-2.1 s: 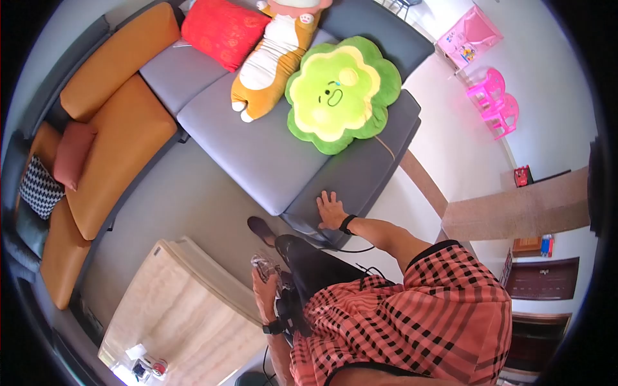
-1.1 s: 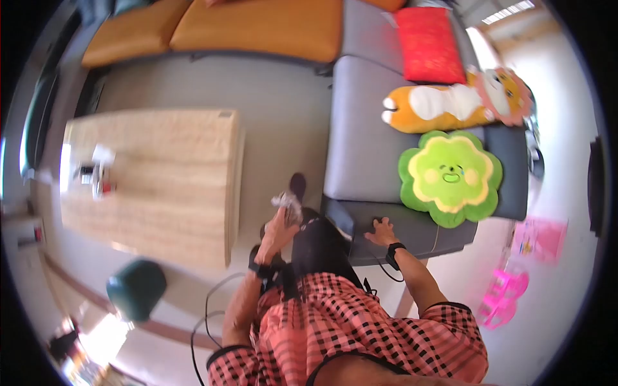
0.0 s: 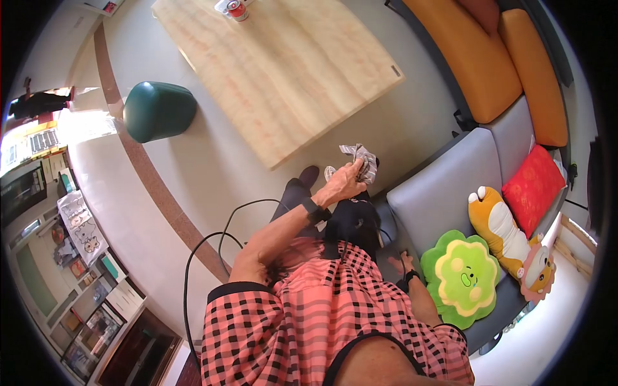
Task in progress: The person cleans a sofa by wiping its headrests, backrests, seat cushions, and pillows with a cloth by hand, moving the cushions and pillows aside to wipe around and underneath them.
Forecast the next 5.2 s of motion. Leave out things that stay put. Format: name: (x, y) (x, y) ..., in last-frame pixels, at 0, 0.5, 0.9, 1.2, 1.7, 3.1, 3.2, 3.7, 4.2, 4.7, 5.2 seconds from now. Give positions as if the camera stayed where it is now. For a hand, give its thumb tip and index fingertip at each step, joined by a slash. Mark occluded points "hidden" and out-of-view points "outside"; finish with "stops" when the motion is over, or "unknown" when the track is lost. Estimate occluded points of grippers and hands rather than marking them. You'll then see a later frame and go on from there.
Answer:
striped grey cleaning cloth: (362, 162) (374, 170) (392, 173) (411, 177) (441, 181) (506, 108) (509, 103) (518, 105) (527, 96) (522, 95) (541, 79)
left hand: (363, 185)/(361, 165) (372, 193)/(374, 169) (386, 194)/(390, 170) (407, 195)/(406, 174) (437, 193)/(439, 175) (501, 108)/(502, 102) (504, 103)/(506, 98) (524, 104)/(523, 101) (529, 94)/(527, 90) (532, 96)/(528, 92) (540, 73)/(539, 72)
right hand: (388, 260)/(406, 250) (387, 261)/(406, 253) (390, 261)/(404, 254) (385, 266)/(403, 256) (395, 261)/(406, 258) (521, 122)/(505, 114) (521, 116)/(506, 107) (518, 107)/(510, 101) (528, 99)/(521, 93) (516, 94)/(511, 92) (541, 84)/(537, 84)

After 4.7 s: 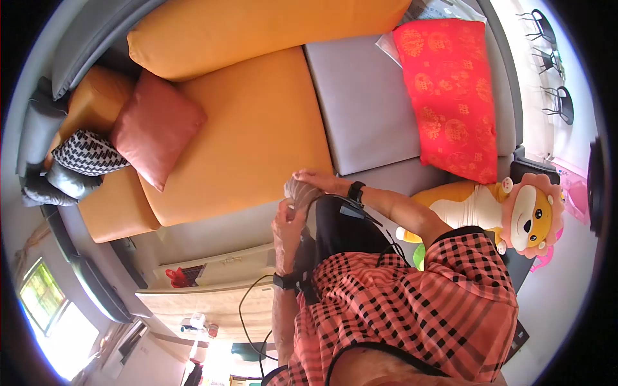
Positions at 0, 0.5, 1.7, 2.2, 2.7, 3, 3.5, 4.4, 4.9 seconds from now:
striped grey cleaning cloth: (300, 193) (269, 101) (327, 171) (360, 176) (377, 190) (383, 179) outside outside outside
left hand: (301, 209)/(294, 202) (252, 141)/(249, 137) (286, 194)/(282, 192) (290, 155)/(288, 148) (307, 39)/(303, 18) outside outside outside outside
right hand: (298, 176)/(294, 182) (283, 80)/(282, 89) (340, 166)/(333, 170) (372, 173)/(363, 173) (393, 191)/(382, 184) (390, 176)/(383, 165) outside outside outside

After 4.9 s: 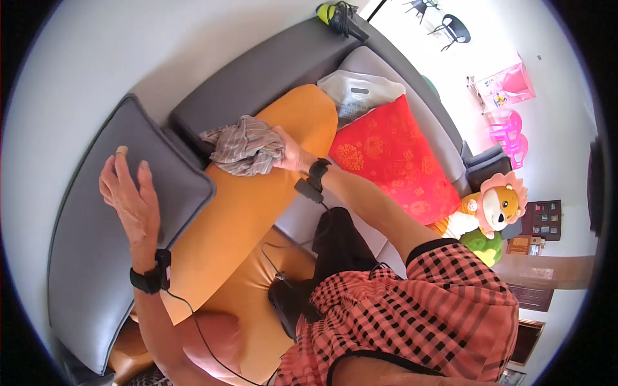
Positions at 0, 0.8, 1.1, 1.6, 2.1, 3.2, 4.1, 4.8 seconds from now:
striped grey cleaning cloth: (245, 147) (328, 26) (317, 31) (266, 48) (180, 113) (294, 33) (288, 62) (292, 53)
left hand: (142, 166)/(122, 149) (138, 162)/(120, 144) stops
right hand: (269, 123)/(257, 133) (337, 17)/(330, 18) (320, 36)/(325, 28) (264, 68)/(269, 51) (200, 115)/(185, 112) (293, 50)/(293, 49) (312, 64)/(305, 56) (298, 69)/(300, 59)

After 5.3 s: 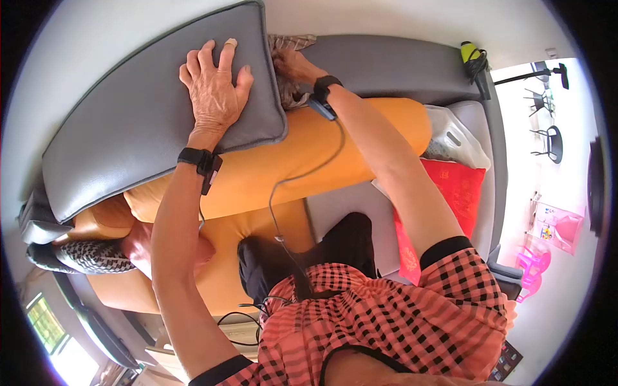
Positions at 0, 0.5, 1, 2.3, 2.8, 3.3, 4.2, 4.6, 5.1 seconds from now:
striped grey cleaning cloth: (289, 68) (315, 133) (232, 97) (72, 136) (157, 90) (163, 97) (76, 136) (164, 85) (109, 152)
left hand: (244, 68)/(234, 42) (241, 74)/(228, 48) (216, 104)/(194, 54) (64, 145)/(59, 132) (170, 121)/(157, 93) (144, 92)/(148, 64) (71, 125)/(69, 115) (173, 76)/(164, 54) (111, 174)/(95, 159)
right hand: (273, 66)/(273, 63) (324, 118)/(314, 122) (331, 97)/(328, 90) (325, 115)/(321, 110) stops

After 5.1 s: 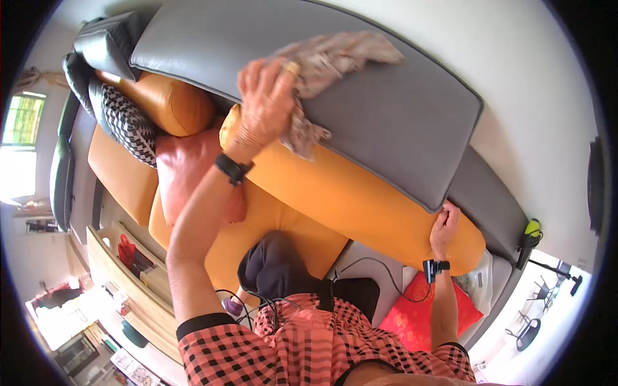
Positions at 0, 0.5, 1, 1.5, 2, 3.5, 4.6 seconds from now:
striped grey cleaning cloth: (314, 79) (176, 67) (265, 94) (471, 183) (457, 147) (336, 164) (452, 241)
left hand: (286, 95)/(296, 68) (177, 55)/(158, 48) (265, 102)/(249, 82) (446, 212)/(460, 202) (474, 115)/(481, 117) (351, 188)/(355, 173) (430, 188)/(444, 169)
right hand: (446, 212)/(445, 207) (442, 207)/(447, 200) (448, 211)/(449, 207) (450, 214)/(454, 211) (452, 214)/(454, 212) (450, 214)/(451, 212) (440, 228)/(456, 219)

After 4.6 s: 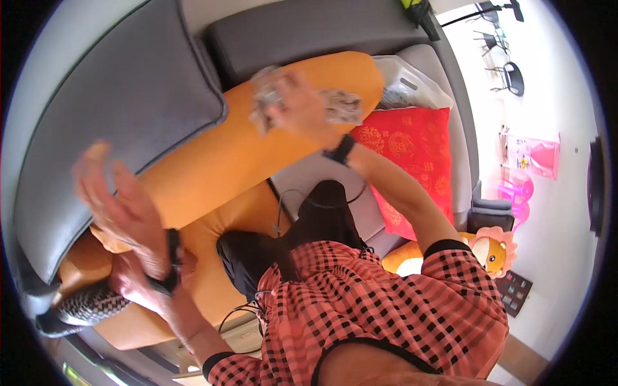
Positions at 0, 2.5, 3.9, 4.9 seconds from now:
striped grey cleaning cloth: (299, 100) (243, 202) (110, 235) (209, 218)
left hand: (117, 163)/(100, 142) (102, 121)/(87, 108) (96, 251)/(86, 251) (212, 210)/(215, 205)
right hand: (272, 106)/(275, 82) (241, 194)/(236, 196) (209, 133)/(202, 134) (209, 136)/(200, 139)

